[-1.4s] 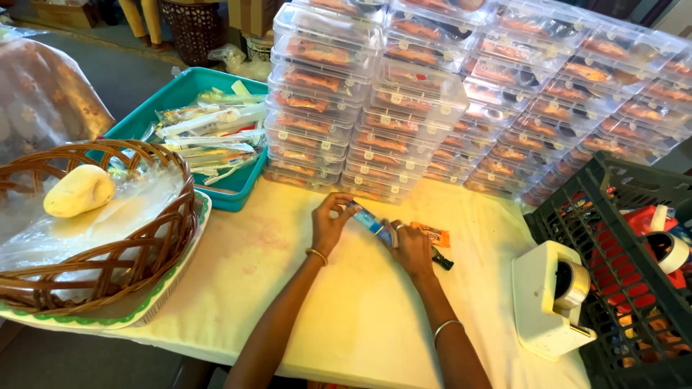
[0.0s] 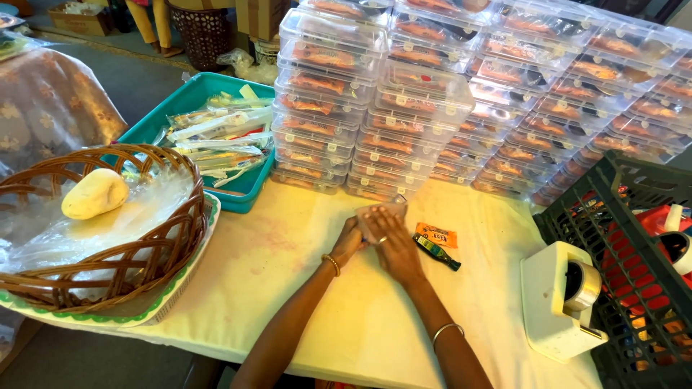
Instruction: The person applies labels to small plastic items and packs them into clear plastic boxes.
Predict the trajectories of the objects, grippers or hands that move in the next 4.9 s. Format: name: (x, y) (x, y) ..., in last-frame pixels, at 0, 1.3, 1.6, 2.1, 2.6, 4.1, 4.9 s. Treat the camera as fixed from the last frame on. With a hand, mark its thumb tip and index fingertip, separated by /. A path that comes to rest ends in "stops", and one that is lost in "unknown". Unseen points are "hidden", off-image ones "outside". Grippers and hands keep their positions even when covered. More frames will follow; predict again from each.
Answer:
small red and blue toothpaste box: hidden (370, 220) (366, 218) (367, 220) (366, 225) (393, 231) (414, 222)
small brownish wiping cloth: (387, 213) (397, 224) (384, 228) (382, 228) (382, 231) (407, 233) (408, 234)
left hand: (367, 216)/(374, 222) (368, 226)/(367, 211) (357, 211)/(359, 204) (363, 226)/(365, 213) (365, 220)/(365, 215) (389, 228)/(388, 212) (390, 240)/(392, 223)
right hand: (378, 239)/(370, 214) (391, 228)/(388, 206) (381, 234)/(379, 211) (381, 236)/(380, 214) (382, 237)/(380, 218) (414, 217)/(402, 216) (421, 221)/(407, 212)

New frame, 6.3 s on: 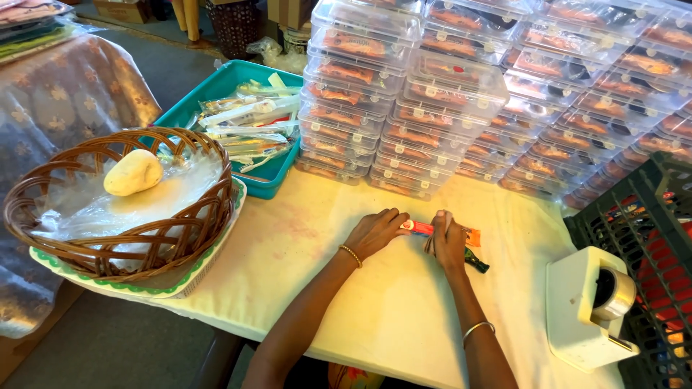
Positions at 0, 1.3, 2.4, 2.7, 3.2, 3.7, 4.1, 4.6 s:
small red and blue toothpaste box: (421, 228) (429, 235) (437, 230) (432, 238) (435, 241) (433, 215) (408, 227) (397, 222)
small brownish wiping cloth: (435, 238) (443, 232) (434, 233) (451, 235) (461, 233) (426, 231) (416, 234) (405, 235)
left hand: (407, 230)/(402, 219) (419, 235)/(418, 245) (421, 254)/(408, 245) (419, 236)/(414, 257) (418, 238)/(415, 258) (411, 221)/(407, 213) (416, 233)/(413, 218) (398, 214)/(390, 217)
right hand: (442, 210)/(434, 226) (476, 218)/(450, 214) (447, 209)/(435, 220) (480, 213)/(457, 221) (483, 212)/(464, 221) (418, 220)/(420, 224) (404, 234)/(415, 225) (394, 237)/(409, 232)

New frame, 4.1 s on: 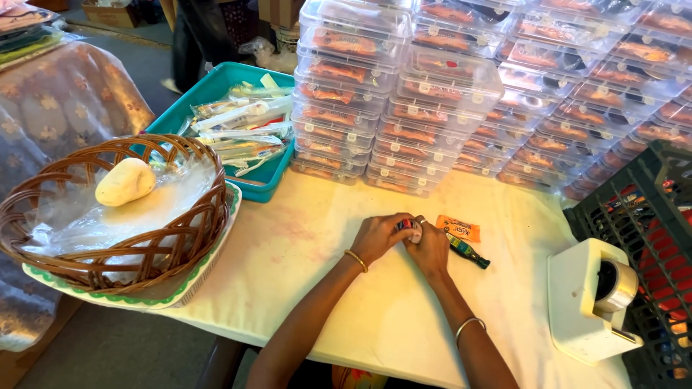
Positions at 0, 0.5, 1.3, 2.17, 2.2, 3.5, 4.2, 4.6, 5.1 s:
small red and blue toothpaste box: (407, 225) (395, 220) (387, 224) (425, 231) (423, 230) (379, 207) (363, 206) (358, 195) (376, 208)
small brownish wiping cloth: (415, 231) (404, 233) (404, 238) (432, 240) (432, 240) (393, 220) (378, 220) (384, 219) (379, 215)
left hand: (414, 231)/(411, 215) (396, 212)/(388, 215) (382, 205)/(380, 220) (405, 236)/(417, 224) (407, 237)/(414, 222) (374, 203)/(372, 201) (352, 192)/(356, 189) (367, 200)/(359, 191) (375, 210)/(382, 222)
right hand: (403, 232)/(413, 222) (392, 235)/(407, 229) (391, 232)/(405, 224) (459, 209)/(435, 219) (457, 209)/(436, 218) (398, 216)/(397, 198) (376, 229)/(387, 206) (382, 224)/(389, 209) (384, 218)/(390, 190)

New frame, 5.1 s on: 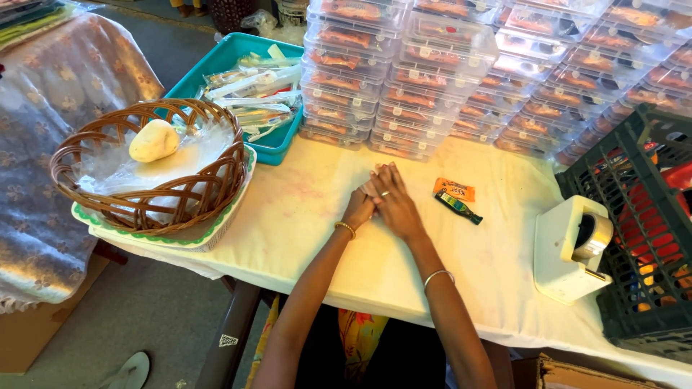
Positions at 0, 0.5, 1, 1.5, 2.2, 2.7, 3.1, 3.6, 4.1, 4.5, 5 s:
small red and blue toothpaste box: (375, 179) (393, 199) (356, 168) (336, 163) stops
dark green bottle-shaped sachet: (457, 206) (457, 206) (467, 210) (397, 194) (398, 207) (395, 195) (408, 197) (399, 186) (395, 187) (378, 190) (384, 187)
small brownish wiping cloth: (378, 185) (400, 195) (434, 192) (402, 182) (395, 181) (405, 173) (438, 174) (426, 178) (417, 181) (384, 189) (393, 191)
left hand: (375, 182)/(382, 194) (396, 203)/(391, 194) (370, 180)/(370, 159) (392, 196)/(390, 185) (383, 209)/(388, 200) (392, 205)/(395, 183) (402, 206)/(403, 189) (387, 190)/(387, 176) (385, 186)/(385, 173) (369, 187)/(367, 183) (370, 181)/(368, 183)
right hand: (383, 188)/(388, 161) (408, 179)/(401, 177) (431, 186)/(450, 179) (401, 184)/(415, 174) (402, 178)/(401, 177) (408, 176)/(409, 174) (424, 171)/(428, 169) (426, 172)/(416, 187) (421, 175)/(413, 185) (376, 193)/(378, 179) (398, 188)/(396, 178)

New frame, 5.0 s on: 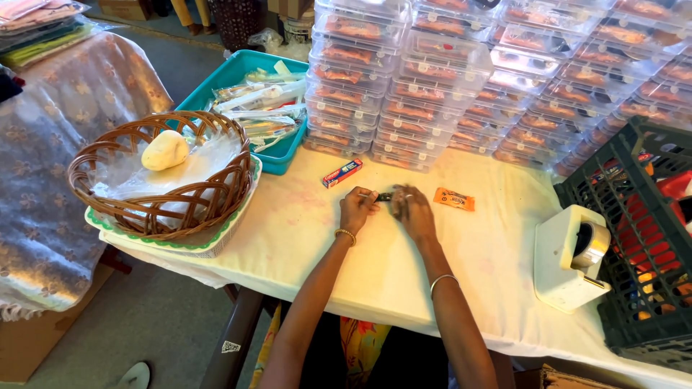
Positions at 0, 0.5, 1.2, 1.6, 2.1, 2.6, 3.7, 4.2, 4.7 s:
dark green bottle-shaped sachet: (391, 198) (395, 198) (384, 202) (388, 199) (383, 197) (383, 200) (380, 198) (383, 201) (377, 197)
small brownish wiping cloth: (399, 203) (410, 200) (383, 203) (402, 202) (399, 201) (389, 202) (386, 203) (388, 211) (386, 211)
left hand: (376, 193)/(374, 195) (378, 197)/(375, 194) (377, 194)/(374, 193) (375, 190)/(370, 200) (373, 195)/(371, 185) (379, 197)/(371, 192) (373, 199)/(381, 185) (380, 192)/(374, 193) (365, 182)/(364, 179)
right hand: (404, 200)/(401, 190) (410, 199)/(412, 196) (390, 205)/(388, 198) (405, 207)/(401, 193) (404, 209)/(400, 199) (387, 208)/(389, 190) (384, 207)/(390, 191) (380, 212)/(388, 196) (374, 213)/(388, 199)

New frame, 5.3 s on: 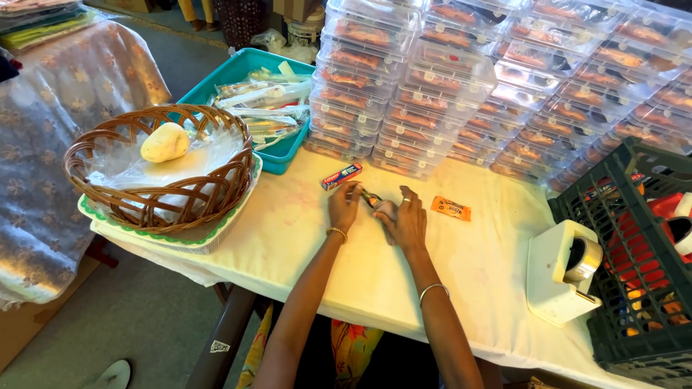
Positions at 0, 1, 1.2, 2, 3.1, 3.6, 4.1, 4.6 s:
dark green bottle-shaped sachet: (373, 200) (376, 203) (376, 199) (360, 196) (384, 184) (385, 192) (385, 191) (402, 169)
small brownish wiping cloth: (386, 214) (384, 215) (383, 211) (373, 205) (399, 195) (400, 201) (400, 202) (413, 187)
left hand: (365, 187)/(366, 184) (372, 194)/(371, 197) (372, 195)/(372, 196) (350, 182)/(352, 180) (378, 196)/(367, 178) outside outside/(454, 378) (398, 187)/(382, 171)
right hand: (374, 212)/(399, 190) (385, 204)/(391, 197) (389, 202)/(388, 194) (367, 214)/(381, 189) (397, 196)/(410, 189) (397, 196)/(408, 192) (397, 197)/(408, 193) (411, 193)/(420, 184)

